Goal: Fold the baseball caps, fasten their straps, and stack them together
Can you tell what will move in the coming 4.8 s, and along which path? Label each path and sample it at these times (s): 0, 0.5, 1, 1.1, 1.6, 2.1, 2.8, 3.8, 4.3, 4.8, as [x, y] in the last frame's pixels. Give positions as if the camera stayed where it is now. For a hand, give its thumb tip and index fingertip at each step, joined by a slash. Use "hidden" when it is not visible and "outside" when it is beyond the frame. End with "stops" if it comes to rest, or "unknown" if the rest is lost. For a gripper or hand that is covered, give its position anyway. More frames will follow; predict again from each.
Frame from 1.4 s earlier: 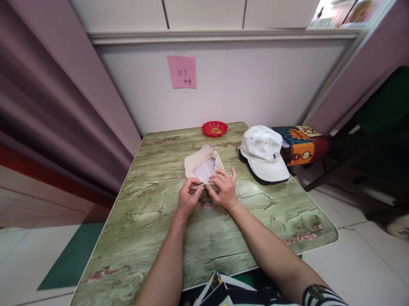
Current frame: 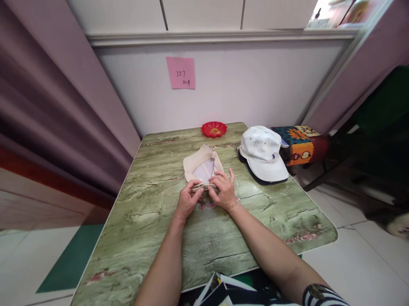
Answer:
beige baseball cap: [203, 167] [203, 168] [201, 171] [202, 171] [201, 172] [201, 171] [207, 168] [188, 177] [181, 172] [199, 176]
left hand: [204, 190]/[202, 185] [201, 189]/[199, 185] [192, 187]/[192, 184] [194, 187]/[193, 183] [195, 187]/[193, 185] [197, 192]/[196, 183] [189, 188]/[194, 186] unknown
right hand: [209, 187]/[210, 187] [219, 178]/[215, 178] [210, 185]/[212, 184] [211, 183]/[213, 185] [213, 183]/[215, 186] [208, 195]/[205, 178] [216, 195]/[211, 181] [212, 146]/[201, 148] [212, 152]/[197, 152] [223, 154]/[213, 152]

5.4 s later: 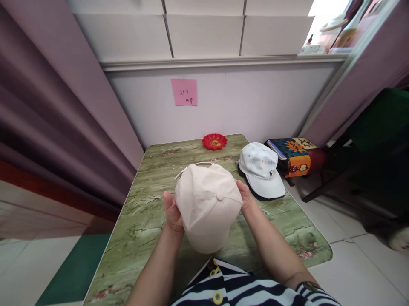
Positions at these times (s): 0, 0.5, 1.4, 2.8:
beige baseball cap: [208, 204] [198, 200] [216, 195] [263, 158]
left hand: [165, 191]/[195, 184] [165, 174]/[180, 160] [186, 189]/[193, 186] [205, 210]/[205, 207]
right hand: [231, 176]/[219, 177] [225, 193]/[216, 197] [246, 189]/[241, 189] [285, 174]/[282, 171]

